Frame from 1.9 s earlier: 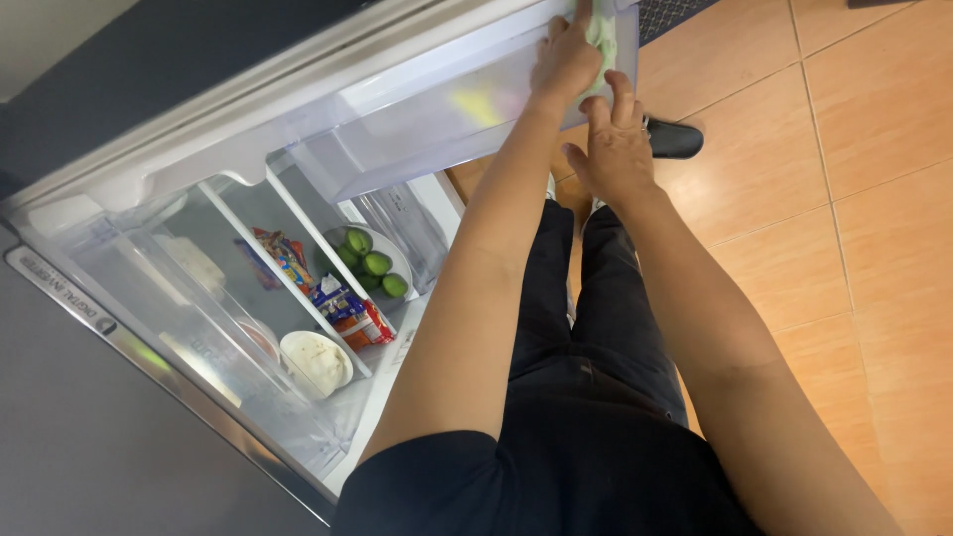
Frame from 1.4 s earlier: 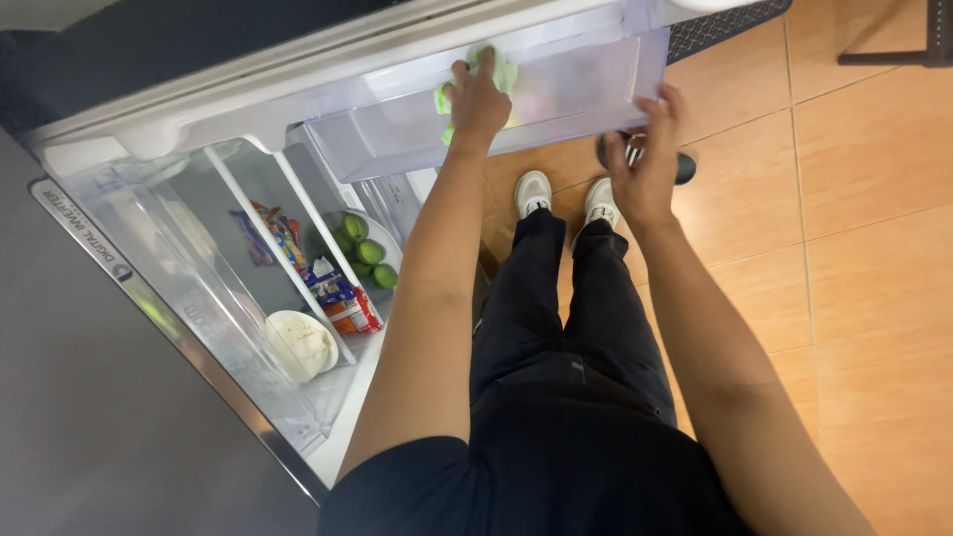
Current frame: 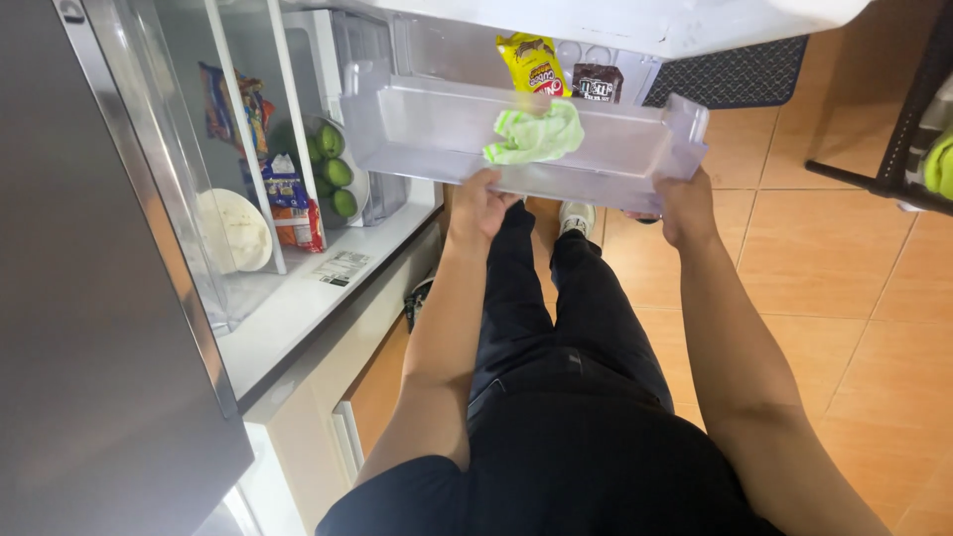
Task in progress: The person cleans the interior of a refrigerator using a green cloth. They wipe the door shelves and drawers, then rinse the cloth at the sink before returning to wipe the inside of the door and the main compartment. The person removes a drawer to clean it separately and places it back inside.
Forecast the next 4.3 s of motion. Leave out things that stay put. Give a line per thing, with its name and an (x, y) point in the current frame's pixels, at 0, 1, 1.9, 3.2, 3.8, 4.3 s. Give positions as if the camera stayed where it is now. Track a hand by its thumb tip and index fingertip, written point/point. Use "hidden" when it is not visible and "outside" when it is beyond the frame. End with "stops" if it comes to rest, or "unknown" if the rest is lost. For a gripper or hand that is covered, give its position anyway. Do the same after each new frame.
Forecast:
light green cloth: (536, 132) (525, 105) (328, 428) outside outside outside
clear plastic fridge door bin: (521, 141) (538, 171) (296, 403) outside outside outside
refrigerator door: (610, 22) (610, 22) (610, 22) (610, 22) (610, 22) (85, 259)
left hand: (494, 172)/(487, 155) (544, 130)/(537, 100) (354, 417)/(342, 397) outside/(85, 530) (77, 519)/(56, 511) (43, 518)/outside
right hand: (660, 176)/(666, 146) (684, 197)/(693, 135) (430, 268)/(424, 232) (26, 452)/outside (149, 232)/(93, 189) (126, 301)/(71, 219)

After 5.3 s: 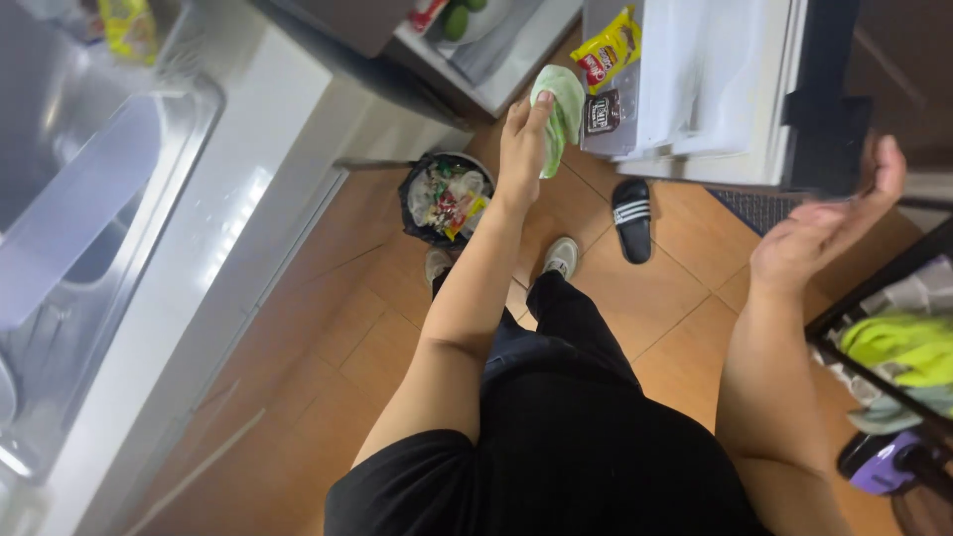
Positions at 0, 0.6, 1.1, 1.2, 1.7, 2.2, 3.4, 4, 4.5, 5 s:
light green cloth: (557, 112) (702, 131) (699, 64) (719, 85) (725, 73) (812, 102) (745, 138) (741, 163) (755, 168) (764, 180)
refrigerator door: (722, 82) (837, 177) (822, 180) (823, 182) (818, 179) (821, 182) (822, 181) (818, 178) (807, 157) (798, 155)
left hand: (544, 94)/(551, 89) (702, 121)/(702, 119) (704, 102)/(714, 84) (707, 125)/(726, 112) (716, 42)/(708, 40) (807, 90)/(802, 70) (749, 164)/(763, 144) (750, 192)/(773, 176) (737, 194)/(774, 183) (750, 201)/(778, 178)
right hand: (811, 193)/(869, 148) (843, 232)/(947, 255) (867, 248)/(938, 245) (870, 249)/(933, 245) (865, 256)/(934, 253) (869, 257)/(949, 262) (836, 241)/(915, 262) (828, 234)/(909, 252) (821, 209)/(915, 206) (805, 195)/(880, 189)

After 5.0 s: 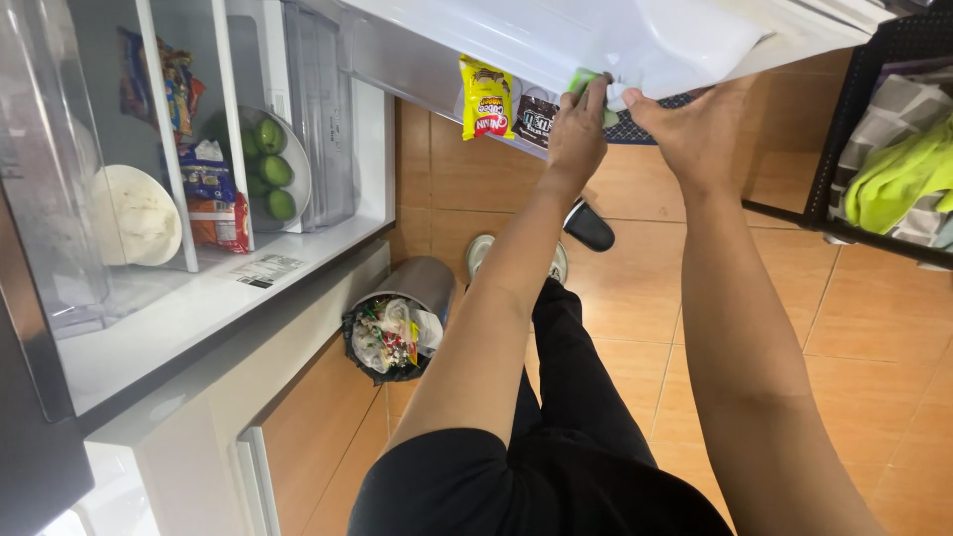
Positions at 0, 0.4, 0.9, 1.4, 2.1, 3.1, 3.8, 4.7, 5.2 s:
light green cloth: (591, 89) (565, 159) (580, 86) (628, 154) (633, 109) (555, 163) (399, 31) outside outside
refrigerator door: (610, 33) (609, 41) (618, 47) (618, 44) (591, 32) (640, 32) (452, 58) (464, 21) (504, 19)
left hand: (594, 122)/(605, 79) (570, 153)/(557, 135) (571, 90)/(556, 86) (630, 141)/(624, 122) (636, 124)/(621, 96) (533, 139)/(534, 125) (417, 28)/outside outside outside
right hand: (631, 100)/(719, 36) (635, 100)/(717, 40) (624, 106)/(707, 52) (640, 104)/(725, 50) (669, 110)/(787, 60) (720, 110)/(846, 43) (664, 121)/(718, 16) (655, 101)/(715, 60) (705, 38)/outside

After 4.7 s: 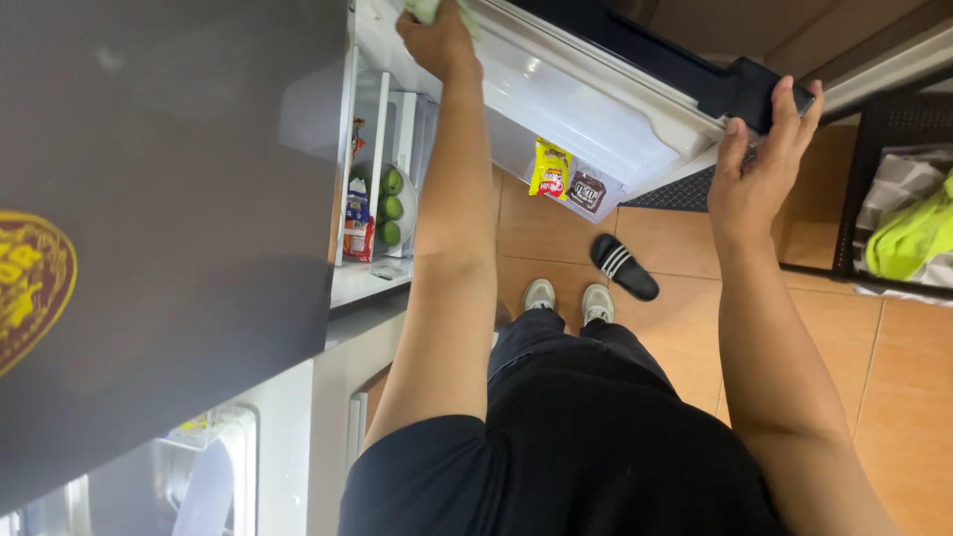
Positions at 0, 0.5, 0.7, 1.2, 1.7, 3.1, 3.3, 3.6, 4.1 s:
light green cloth: (441, 12) (595, 56) (531, 14) (701, 57) (510, 31) hidden hidden (468, 16) (647, 67)
refrigerator door: (596, 89) (621, 87) (618, 78) (608, 77) (636, 89) (608, 87) (607, 85) (606, 87) (580, 78)
left hand: outside/(420, 3) (577, 65)/(555, 36) (524, 24)/outside (678, 70)/(684, 17) (522, 44)/(502, 8) unknown
right hand: (737, 122)/(779, 88) (768, 79)/(813, 38) (781, 81)/(828, 38) (794, 78)/(837, 38) (803, 79)/(847, 42) (793, 71)/(836, 33) (792, 91)/(832, 35) (781, 89)/(822, 40) (762, 83)/(777, 48)

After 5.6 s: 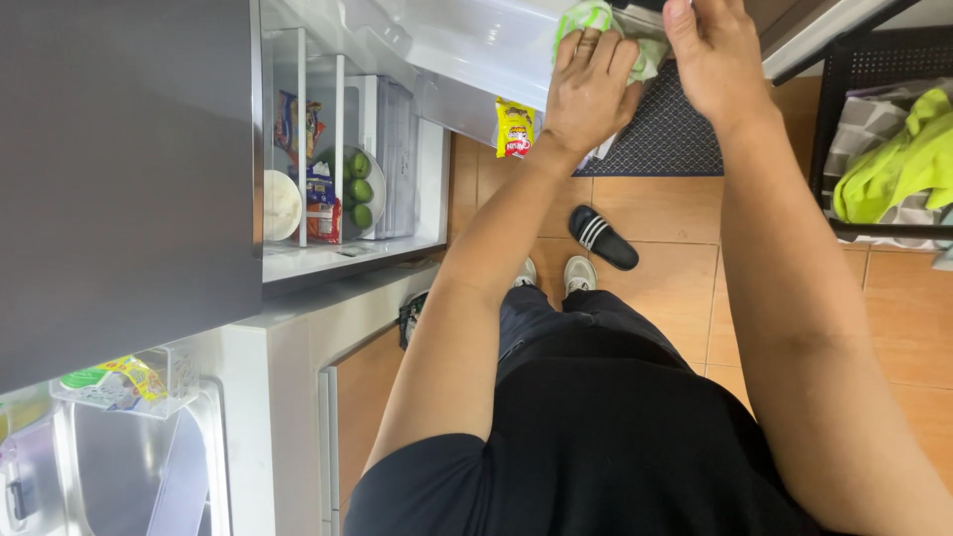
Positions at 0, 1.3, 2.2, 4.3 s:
light green cloth: (608, 39) (573, 49) (587, 115) hidden
refrigerator door: (521, 45) (482, 60) (517, 47) (644, 66)
left hand: (632, 78)/(632, 52) (570, 10)/outside (558, 101)/(564, 83) unknown
right hand: (678, 8)/outside (643, 34)/outside (609, 109)/(639, 90) (702, 111)/(754, 59)

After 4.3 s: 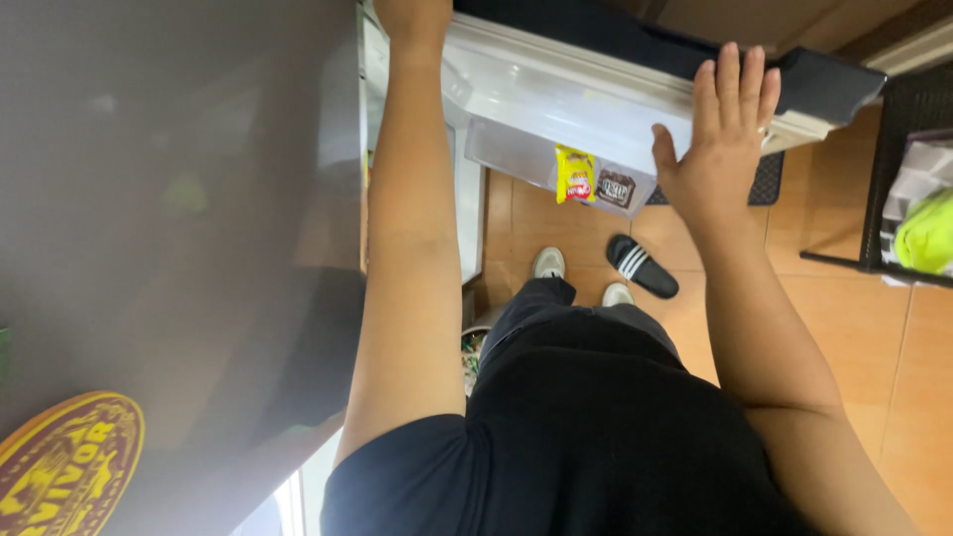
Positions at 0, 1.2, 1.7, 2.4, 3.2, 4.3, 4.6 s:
light green cloth: hidden hidden (575, 193) (558, 162) (546, 162) (536, 183) (532, 235)
refrigerator door: (603, 89) hidden hidden (528, 137) hidden (434, 180) (423, 193)

